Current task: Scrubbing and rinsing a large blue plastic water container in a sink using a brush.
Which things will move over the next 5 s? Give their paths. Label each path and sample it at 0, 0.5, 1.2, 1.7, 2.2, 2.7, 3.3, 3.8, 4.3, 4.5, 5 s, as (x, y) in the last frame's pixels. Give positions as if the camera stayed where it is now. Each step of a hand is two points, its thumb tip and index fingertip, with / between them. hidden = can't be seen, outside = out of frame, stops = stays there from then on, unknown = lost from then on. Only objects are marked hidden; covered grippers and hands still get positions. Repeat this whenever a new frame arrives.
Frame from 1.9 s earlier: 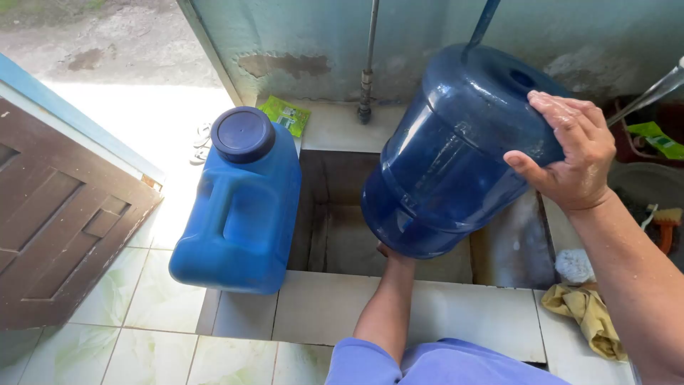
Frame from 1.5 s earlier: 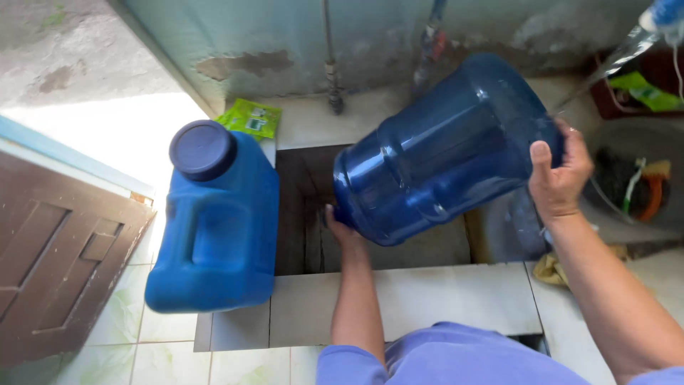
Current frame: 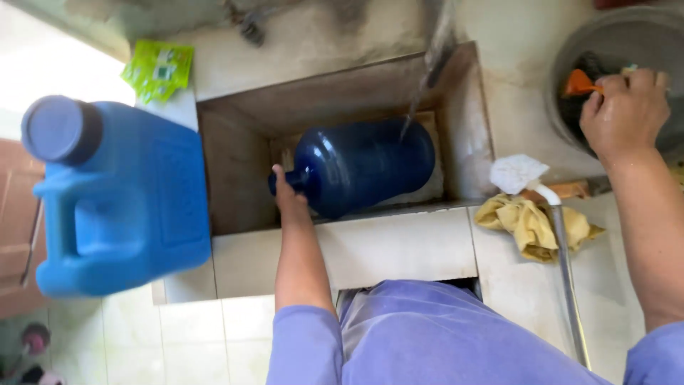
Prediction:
orange scrub brush: (580, 83) (384, 170) (330, 136) (340, 150) (354, 142) (355, 138) (357, 176) (346, 172) (364, 208) (364, 164) (356, 127)
left hand: (275, 163)/(289, 169) (285, 166)/(288, 173) (304, 160)/(292, 159) (285, 170)/(280, 176) (287, 167)/(281, 172) (305, 161)/(290, 159) (306, 158)/(292, 159) (305, 159)/(291, 159) stops
right hand: (611, 102)/(615, 95) (396, 176)/(394, 166) (339, 149)/(338, 143) (352, 157)/(349, 151) (363, 147)/(363, 143) (365, 143)/(365, 138) (366, 184)/(362, 172) (358, 179)/(354, 169) (373, 209)/(367, 199) (374, 173)/(371, 165) (365, 130)/(367, 131)

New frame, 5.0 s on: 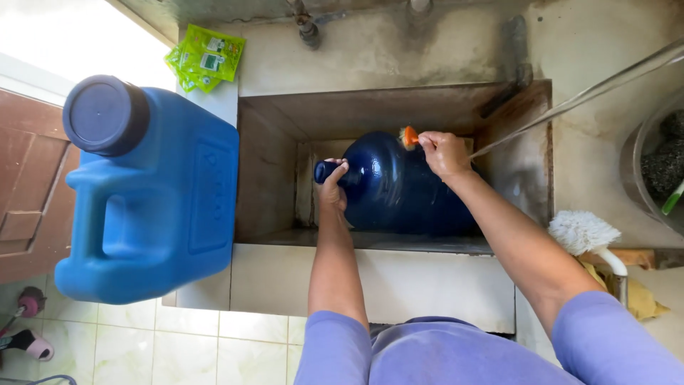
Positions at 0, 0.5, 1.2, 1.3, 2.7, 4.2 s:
orange scrub brush: (409, 137) (418, 138) (408, 189) (403, 193) (398, 192) (397, 189)
right hand: (420, 141)/(420, 143) (426, 144)/(424, 140) (425, 202)/(420, 188) (423, 198)/(417, 185) (414, 199)/(411, 186) (410, 194)/(408, 184)

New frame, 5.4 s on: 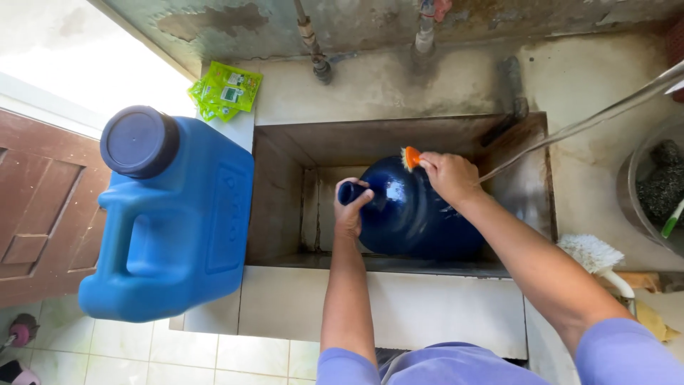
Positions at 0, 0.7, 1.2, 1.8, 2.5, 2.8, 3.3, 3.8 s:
dark blue round water jug: (417, 207) (402, 213) stops
orange scrub brush: (411, 158) (409, 215) (408, 206) (428, 199) (428, 173) (435, 210) (438, 209) (432, 204)
left hand: (370, 192)/(352, 179) (323, 188)/(317, 199) (325, 190)/(315, 198) (333, 192)/(325, 197) (342, 191)/(330, 186) (322, 190)/(314, 199) (327, 183)/(325, 191) (328, 187)/(324, 190)
right hand: (422, 166)/(422, 161) (423, 212)/(421, 206) (419, 209)/(417, 201) (439, 204)/(436, 199) (435, 175)/(432, 174) (446, 211)/(444, 206) (446, 211)/(445, 205) (442, 209)/(439, 203)

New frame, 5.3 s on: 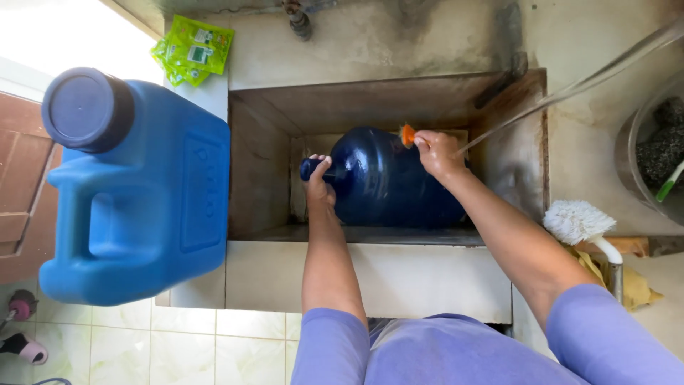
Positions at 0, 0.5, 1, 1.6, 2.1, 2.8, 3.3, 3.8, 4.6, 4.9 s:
orange scrub brush: (407, 136) (410, 143) (414, 140) (409, 135) (411, 145) (407, 150) (408, 133) (412, 141) (421, 175) (511, 135)
left hand: (326, 159)/(314, 154) (320, 160)/(307, 165) (328, 163)/(318, 160) (323, 162)/(314, 160) (317, 162)/(308, 163) (302, 161)/(291, 169) (316, 158)/(304, 157) (309, 161)/(302, 166) (381, 168)/(332, 158) (401, 190)/(409, 163)
right hand: (412, 142)/(410, 137) (416, 152)/(415, 153) (418, 143)/(417, 140) (413, 140)/(413, 138) (419, 150)/(418, 146) (418, 155)/(416, 150) (416, 142)/(415, 144) (420, 142)/(418, 142) (429, 177)/(428, 172) (534, 150)/(533, 141)

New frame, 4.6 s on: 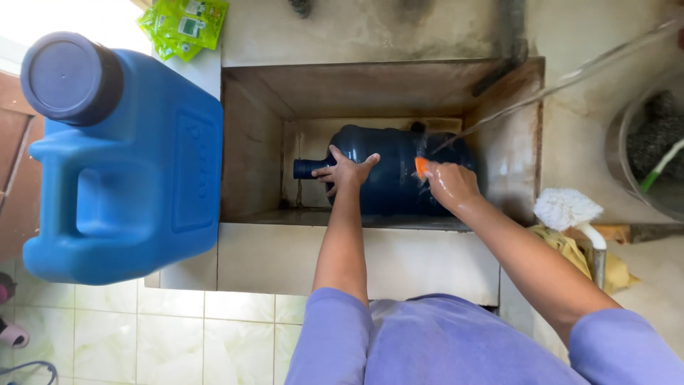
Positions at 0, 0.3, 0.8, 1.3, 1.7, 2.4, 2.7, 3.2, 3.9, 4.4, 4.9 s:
dark blue round water jug: (395, 172) (404, 174) (404, 168) (401, 177) (409, 172) (412, 173) (410, 175) (413, 174) (407, 172) (382, 158) (383, 169)
orange scrub brush: (421, 167) (516, 129) (678, 103) (411, 168) (402, 139) (433, 172) (423, 134) (422, 175) (413, 128) (430, 132) (397, 144)
left hand: (381, 158)/(331, 146) (400, 181)/(409, 155) (393, 185)/(398, 159) (385, 178)/(352, 135) (387, 182)/(357, 136) (388, 189)/(359, 142) (388, 191)/(360, 143) (389, 188)/(361, 140) (320, 147)/(295, 177) (311, 138)/(295, 139) (300, 148)/(288, 162)
right hand: (429, 168)/(428, 164) (538, 145)/(537, 136) outside/(683, 115) (420, 172)/(419, 163) (410, 146)/(409, 140) (441, 172)/(439, 169) (429, 134)/(428, 136) (429, 179)/(429, 173) (425, 138)/(422, 133) (439, 137)/(436, 134) (406, 155)/(403, 149)

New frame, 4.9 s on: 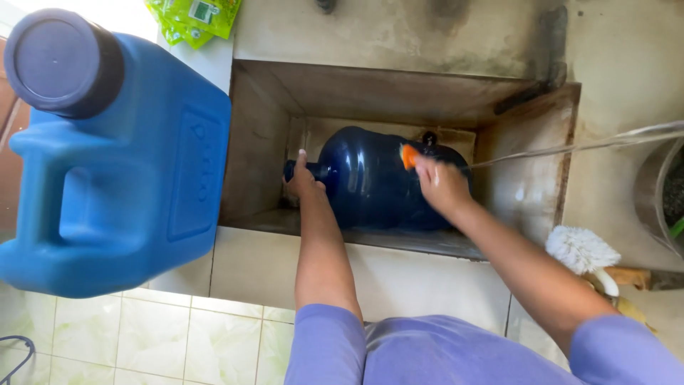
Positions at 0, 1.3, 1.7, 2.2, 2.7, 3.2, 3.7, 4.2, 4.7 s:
orange scrub brush: (409, 157) (426, 155) (421, 137) (425, 186) (418, 157) (398, 136) (428, 141) (421, 180) (419, 174)
left hand: (304, 152)/(290, 165) (306, 156)/(295, 169) (312, 156)/(302, 161) (295, 152)/(287, 168) (298, 155)/(283, 169) (305, 161)/(290, 171) (311, 154)/(292, 155) (385, 201)/(367, 136) (384, 201)/(368, 138)
right hand: (419, 170)/(416, 163) (435, 163)/(433, 157) (430, 143)/(429, 138) (436, 193)/(433, 184) (430, 166)/(426, 160) (408, 140)/(405, 138) (437, 146)/(436, 143) (429, 187)/(426, 178) (429, 183)/(425, 176)

